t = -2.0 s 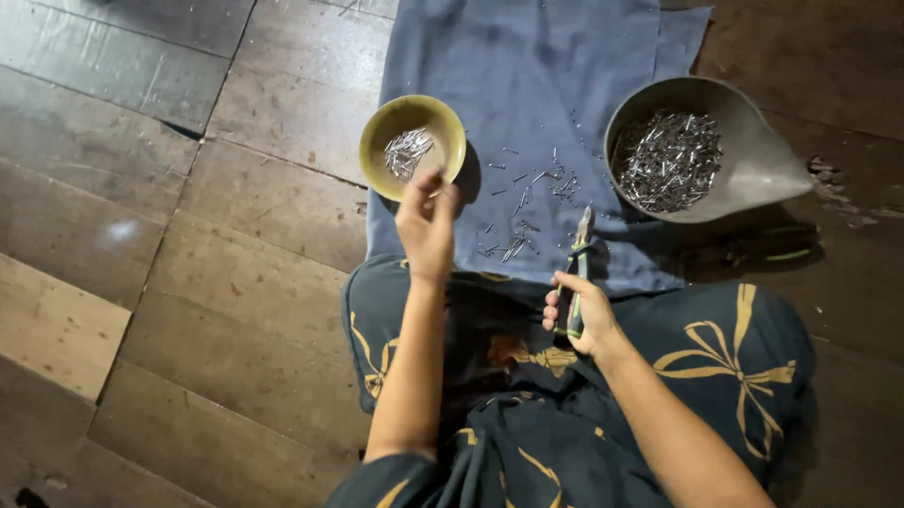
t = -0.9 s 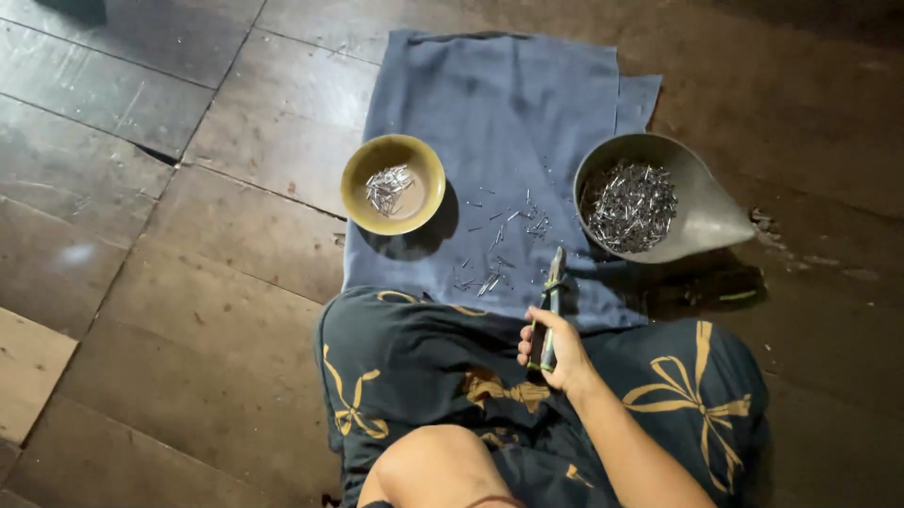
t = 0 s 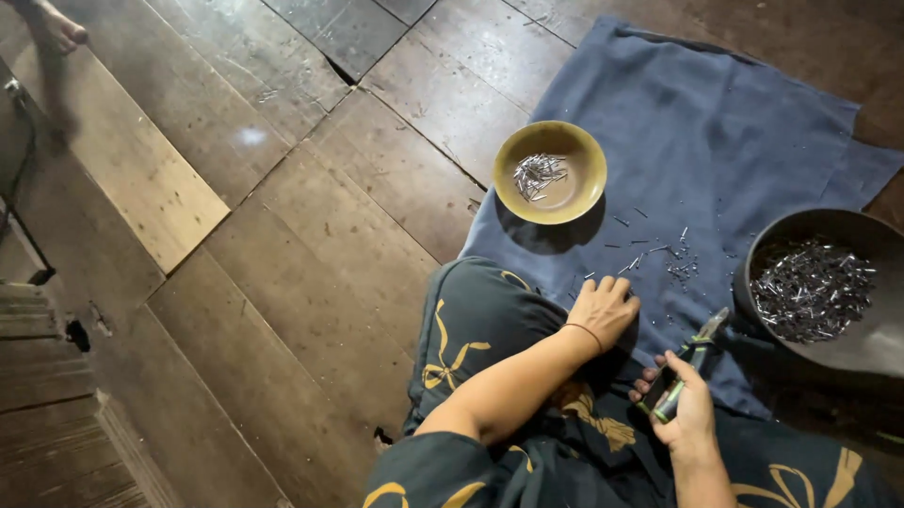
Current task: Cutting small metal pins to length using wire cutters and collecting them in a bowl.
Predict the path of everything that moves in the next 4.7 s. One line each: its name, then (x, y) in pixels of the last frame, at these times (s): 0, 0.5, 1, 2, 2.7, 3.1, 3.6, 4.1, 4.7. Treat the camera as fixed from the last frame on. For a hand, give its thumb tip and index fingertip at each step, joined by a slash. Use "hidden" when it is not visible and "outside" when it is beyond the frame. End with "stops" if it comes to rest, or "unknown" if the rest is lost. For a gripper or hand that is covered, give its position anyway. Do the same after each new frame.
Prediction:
green and black wire cutters: (688, 358) (684, 359) (689, 367) (678, 381) (678, 369) (691, 355) (629, 368) (639, 356) (632, 358)
small metal pin: hidden hidden hidden hidden (605, 284) (605, 285) (611, 297) (608, 291) (624, 297)
left hand: (625, 308)/(626, 308) (615, 302)/(617, 303) (612, 313)/(619, 309) (607, 317)/(623, 301) (605, 296)/(611, 280) (611, 299)/(600, 261) (609, 297)/(579, 246) (602, 287)/(599, 257) (623, 302)/(622, 296)
right hand: (666, 352)/(658, 362) (664, 351)/(658, 360) (667, 359)/(663, 372) (656, 373)/(647, 383) (655, 359)/(644, 379) (704, 360)/(668, 359) (632, 370)/(640, 359) (652, 356)/(619, 362) (661, 356)/(607, 358)

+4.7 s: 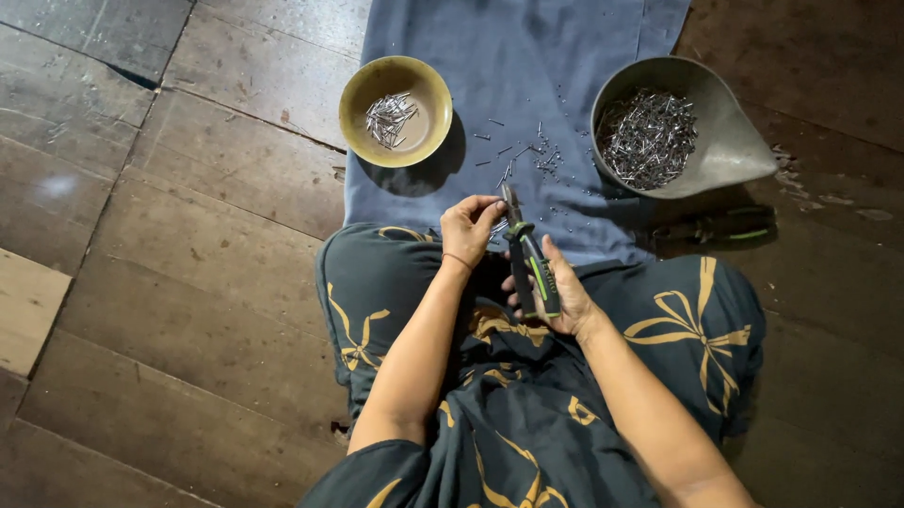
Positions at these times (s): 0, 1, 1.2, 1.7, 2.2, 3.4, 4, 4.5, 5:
green and black wire cutters: (524, 251) (523, 254) (524, 255) (535, 257) (522, 256) (559, 248) (555, 244) (556, 243) (525, 246)
left hand: (503, 205)/(500, 200) (511, 208)/(510, 207) (512, 209)/(511, 208) (514, 206)/(510, 206) (514, 206)/(513, 208) (450, 216)/(453, 215) (469, 209)/(470, 210) (487, 213)/(489, 207) (488, 194)/(487, 189)
right hand: (545, 239)/(505, 261) (501, 274)/(504, 288) (503, 274)/(505, 289) (519, 244)/(513, 272) (500, 272)/(504, 284) (538, 257)/(537, 263) (532, 260)/(537, 268) (555, 240)/(538, 255) (533, 256)/(529, 249)

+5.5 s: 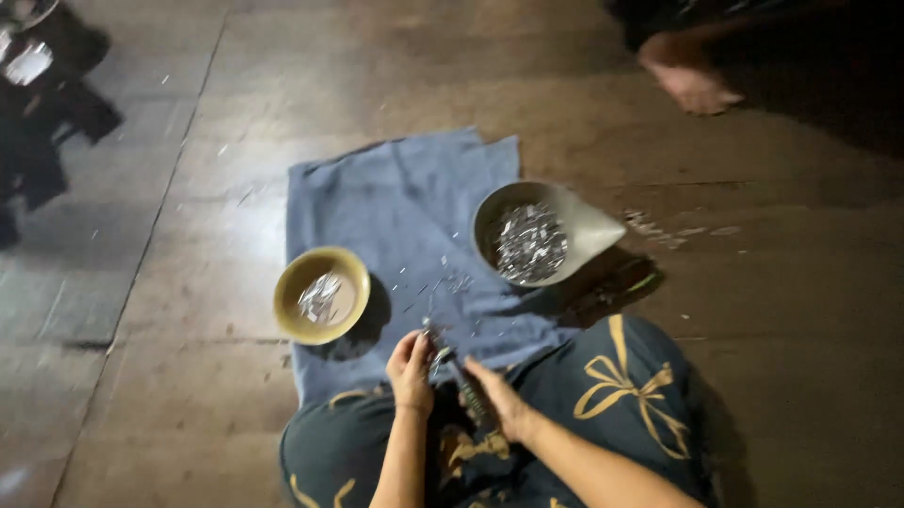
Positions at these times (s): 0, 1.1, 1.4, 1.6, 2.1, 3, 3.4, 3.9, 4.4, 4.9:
green and black wire cutters: (460, 378) (463, 379) (455, 372) (453, 374) (455, 368) (463, 372) (462, 374) (464, 374) (492, 355) (495, 357)
small metal pin: (425, 333) (425, 338) (421, 331) (421, 332) (425, 330) (445, 331) (444, 333) (439, 333) hidden hidden
left hand: (423, 337)/(424, 332) (422, 338)/(424, 336) (427, 334)/(428, 331) (425, 333)/(426, 330) (426, 333)/(425, 329) (449, 332)/(446, 333) (447, 332)/(445, 333) (437, 330)/(437, 333) (393, 346)/(391, 341) (427, 319)/(423, 313)
right hand: (466, 358)/(460, 388) (469, 366)/(460, 391) (464, 382)/(467, 360) (458, 384)/(463, 361) (459, 365)/(452, 390) (447, 390)/(459, 406) (452, 399)/(459, 410) (451, 395)/(456, 404) (477, 368)/(478, 375) (478, 368)/(484, 378)

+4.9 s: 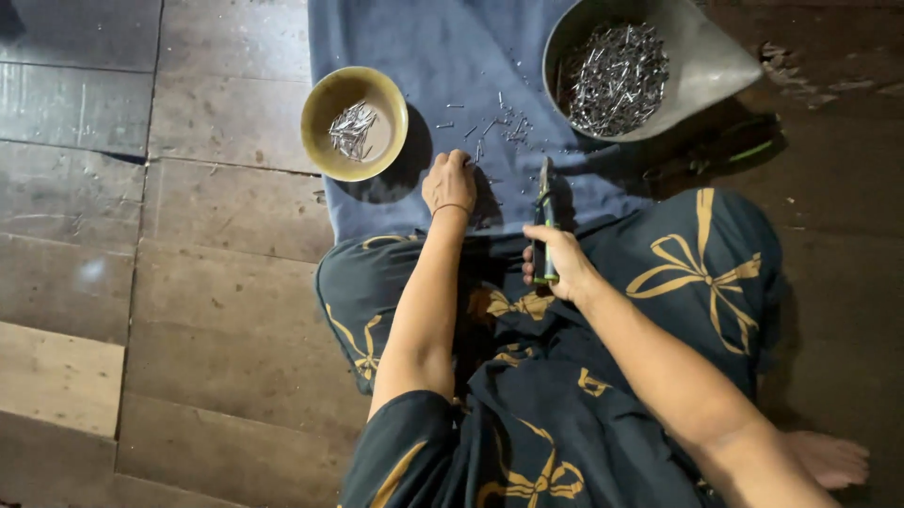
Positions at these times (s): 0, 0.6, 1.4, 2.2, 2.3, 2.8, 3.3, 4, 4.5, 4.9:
green and black wire cutters: (544, 219) (545, 212) (545, 213) (499, 234) (496, 239) (499, 231) (495, 235) (501, 238) (516, 229) (535, 220)
small metal pin: hidden hidden hidden (451, 183) (452, 185) (462, 187) (474, 186) (483, 187) hidden hidden
left hand: (470, 168)/(466, 160) (459, 168)/(461, 157) (487, 185)/(487, 184) (449, 189)/(442, 185) (451, 189)/(444, 186) (469, 191)/(453, 176) (477, 190)/(472, 185) (482, 188)/(481, 190) (396, 167)/(399, 163) (483, 192)/(483, 188)
right hand: (523, 229)/(527, 239) (520, 227)/(527, 236) (519, 226)/(524, 237) (501, 246)/(501, 229) (495, 251)/(496, 234) (509, 219)/(492, 252) (515, 216)/(496, 254) (483, 252)/(490, 270) (497, 244)/(501, 255) (516, 229)/(514, 237)

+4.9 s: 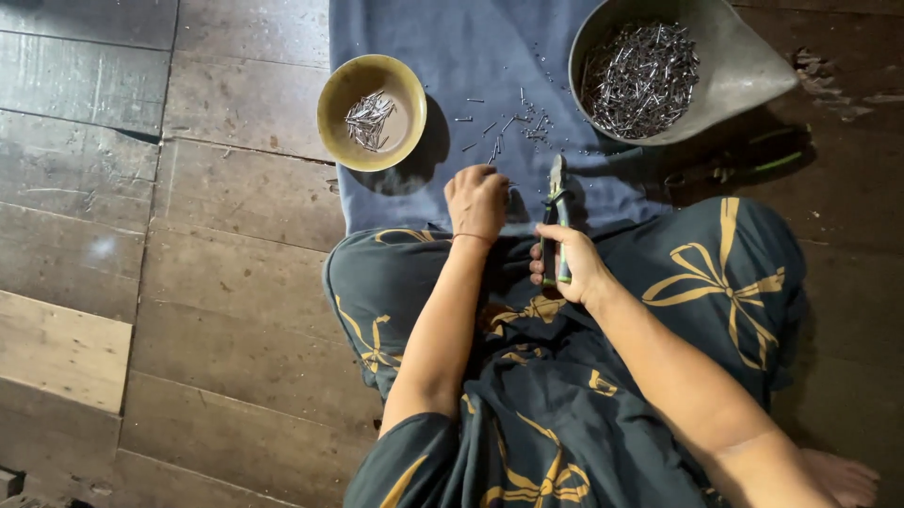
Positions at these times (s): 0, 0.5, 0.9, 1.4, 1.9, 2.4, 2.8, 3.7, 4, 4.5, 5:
green and black wire cutters: (555, 219) (554, 220) (548, 208) (522, 228) (524, 220) (525, 229) (529, 233) (530, 241) (527, 238) (529, 235) (573, 215)
small metal pin: hidden hidden (486, 170) (486, 167) (495, 169) (504, 172) (509, 177) (515, 184) (505, 181) hidden hidden
left hand: (503, 188)/(503, 184) (504, 187)/(499, 184) (487, 174)/(484, 163) (483, 170)/(481, 166) (496, 174)/(494, 170) (505, 174)/(501, 174) (509, 179)/(509, 181) (516, 185)/(515, 186) (501, 182)/(501, 182) (431, 169)/(423, 158) (448, 194)/(449, 192)
right hand: (536, 227)/(533, 236) (534, 230)/(532, 236) (554, 219)/(534, 220) (533, 232)/(528, 229) (540, 210)/(509, 234) (541, 213)/(507, 249) (536, 215)/(540, 252) (509, 264)/(515, 273) (509, 257)/(511, 269) (520, 241)/(514, 253) (555, 212)/(547, 226)

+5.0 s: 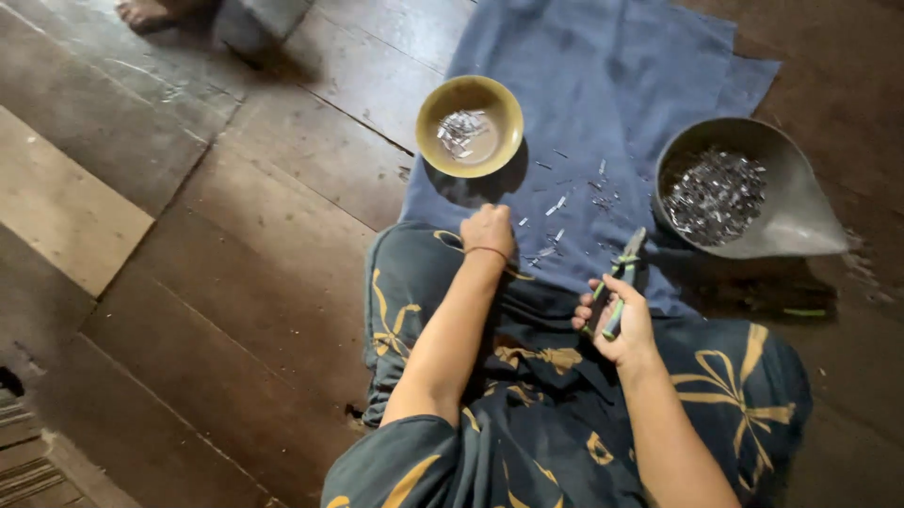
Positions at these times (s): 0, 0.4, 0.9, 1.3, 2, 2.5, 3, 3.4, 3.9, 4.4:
green and black wire cutters: (616, 281) (606, 281) (604, 279) (604, 271) (575, 271) (570, 269) (581, 267) (573, 269) stops
left hand: (504, 221)/(505, 219) (511, 218)/(514, 221) (520, 230)/(519, 217) (567, 248)/(571, 229) (557, 229)/(557, 206) (546, 230)/(550, 204) (556, 229)/(554, 207) (550, 228)/(555, 206) stops
right hand: (602, 272)/(588, 281) (591, 275)/(580, 286) (588, 274)/(579, 285) (597, 267)/(582, 278) (576, 279)/(591, 268) (576, 283)/(585, 273) (583, 279)/(589, 269) (578, 280)/(585, 273) stops

